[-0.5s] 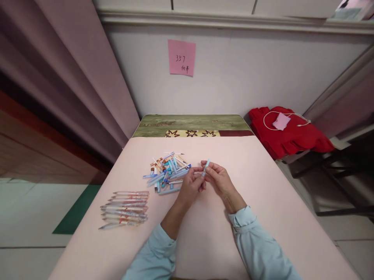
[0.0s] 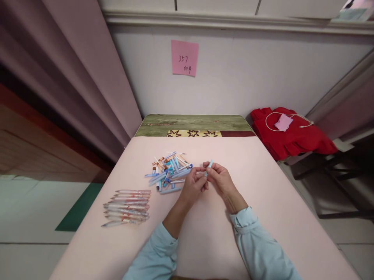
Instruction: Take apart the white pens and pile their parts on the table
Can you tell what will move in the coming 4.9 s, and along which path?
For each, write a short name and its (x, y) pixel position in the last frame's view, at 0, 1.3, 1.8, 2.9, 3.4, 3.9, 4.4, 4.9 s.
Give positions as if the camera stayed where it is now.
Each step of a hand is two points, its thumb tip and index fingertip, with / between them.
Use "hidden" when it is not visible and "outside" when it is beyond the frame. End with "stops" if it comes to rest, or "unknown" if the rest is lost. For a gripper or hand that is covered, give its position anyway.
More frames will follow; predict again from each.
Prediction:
light blue pen barrel: (207, 170) (205, 176) (205, 176) (159, 184) (182, 198) (185, 197) (181, 199) (186, 201)
left hand: (209, 177)/(206, 171) (209, 176)/(210, 179) (210, 177)/(209, 179) (162, 182)/(165, 178) (183, 189)/(186, 188) (187, 188)/(191, 185) (180, 187)/(185, 185) (189, 196)/(192, 189)
right hand: (207, 169)/(204, 165) (207, 172)/(203, 173) (206, 172)/(203, 174) (203, 176)/(201, 178) (194, 175)/(197, 176) (204, 171)/(206, 169) (203, 174)/(203, 172) (200, 182)/(197, 182)

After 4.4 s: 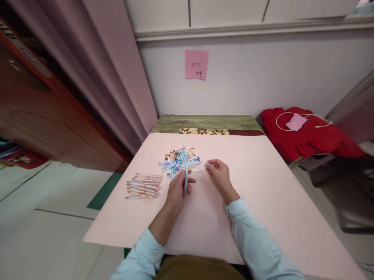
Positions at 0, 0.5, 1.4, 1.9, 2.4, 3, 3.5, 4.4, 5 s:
light blue pen barrel: (186, 180) (190, 181) (193, 180) (196, 185) (197, 188) (187, 182) (193, 186) (198, 186) (199, 185)
left hand: (186, 170)/(191, 171) (192, 176)/(196, 172) (196, 183)/(199, 176) (199, 188)/(202, 180) (200, 190)/(201, 185) (189, 176)/(192, 174) (196, 176)/(200, 177) (201, 178)/(204, 181) (203, 179)/(206, 182)
right hand: (207, 164)/(208, 163) (204, 171)/(202, 171) (206, 177)/(205, 176) (204, 185)/(205, 177) (201, 183)/(203, 184) (206, 168)/(205, 170) (205, 163)/(203, 164) (208, 165)/(205, 165) (208, 168)/(204, 169)

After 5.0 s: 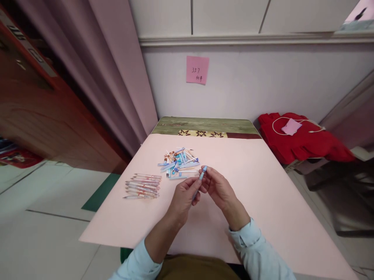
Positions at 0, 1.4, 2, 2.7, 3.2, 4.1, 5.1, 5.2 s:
light blue pen barrel: (198, 184) (192, 192) (180, 189) (154, 178) (156, 176) (156, 180) (176, 185) (176, 185)
left hand: (203, 179)/(205, 182) (194, 178)/(199, 183) (183, 179)/(187, 184) (154, 167)/(160, 168) (156, 166)/(162, 168) (156, 170)/(161, 171) (175, 170)/(183, 174) (177, 171)/(184, 175)
right hand: (207, 168)/(203, 170) (204, 178)/(200, 174) (212, 174)/(211, 171) (183, 178)/(180, 177) (182, 172)/(182, 173) (186, 184)/(184, 183) (186, 166)/(187, 166) (188, 166)/(187, 163)

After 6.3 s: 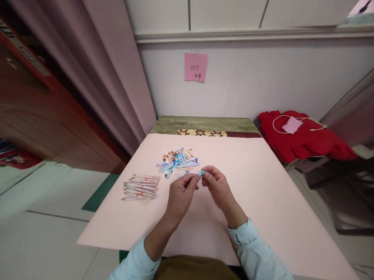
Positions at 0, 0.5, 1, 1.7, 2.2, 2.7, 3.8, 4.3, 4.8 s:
light blue pen barrel: (194, 178) (191, 186) (197, 188) (190, 183) (190, 189) (192, 191) (166, 182) (179, 182) (186, 185)
turquoise pen collar: (203, 173) (201, 180) (206, 180) (199, 180) (199, 185) (200, 187) (163, 173) (180, 179) (192, 183)
dark blue pen cap: hidden (178, 183) (178, 183) (178, 183) (178, 183) (178, 183) (180, 183) (191, 175) (198, 179)
left hand: (199, 177)/(202, 180) (198, 185)/(202, 188) (200, 186)/(205, 193) (194, 184)/(198, 183) (196, 190)/(200, 186) (198, 195)/(200, 179) (161, 173)/(168, 171) (179, 182)/(184, 179) (191, 187)/(193, 180)
right hand: (205, 173)/(204, 171) (202, 181)/(201, 180) (206, 181)/(204, 178) (200, 184)/(199, 178) (201, 188)/(198, 182) (201, 190)/(200, 186) (184, 183)/(181, 182) (192, 174)/(194, 169) (199, 181)/(199, 175)

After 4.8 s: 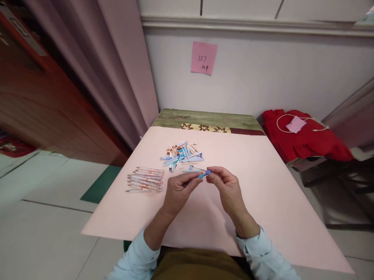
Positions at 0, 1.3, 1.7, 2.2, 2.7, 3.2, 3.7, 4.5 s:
light blue pen barrel: (196, 179) (207, 180) (203, 186) (179, 156) (191, 157) (194, 160) (197, 162) (197, 163)
turquoise pen collar: (201, 177) (212, 179) hidden hidden hidden (198, 159) (202, 160) (203, 161)
dark blue pen cap: (208, 173) (217, 177) (210, 182) (201, 173) stops
thin white pen rod: hidden hidden hidden hidden (199, 161) (206, 153) (206, 154) (204, 157)
left hand: (201, 180)/(202, 174) (211, 184)/(215, 177) (207, 186)/(208, 185) (186, 155)/(186, 153) (194, 157)/(195, 154) (198, 160)/(201, 157) (201, 163)/(203, 158) (203, 164)/(205, 159)
right hand: (210, 175)/(208, 170) (219, 182)/(218, 175) (212, 184)/(210, 180) (204, 175)/(203, 173) (204, 163)/(202, 162) (210, 155)/(210, 155) (213, 155)/(208, 155) (210, 157)/(205, 157)

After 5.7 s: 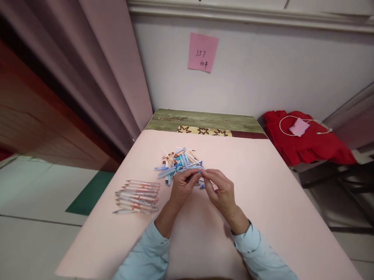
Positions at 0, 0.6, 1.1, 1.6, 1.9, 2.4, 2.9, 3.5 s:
light blue pen barrel: (195, 174) (194, 172) (190, 173) (199, 180) stops
turquoise pen collar: (200, 172) (199, 171) (195, 170) (203, 179) stops
dark blue pen cap: (202, 187) (202, 187) (204, 187) (220, 176) (218, 177) (218, 178) (217, 178) (225, 176)
thin white pen rod: (202, 171) (201, 168) (198, 167) (207, 176) (209, 179) stops
left hand: (201, 175)/(203, 172) (198, 173)/(201, 167) (194, 174)/(197, 167) (204, 181)/(207, 174) (205, 183)/(209, 177) stops
right hand: (208, 179)/(200, 173) (208, 175)/(202, 167) (205, 191)/(201, 188) (221, 181)/(219, 170) (219, 182)/(217, 173) (219, 182)/(216, 173) (218, 182)/(215, 174) (225, 177)/(223, 173)

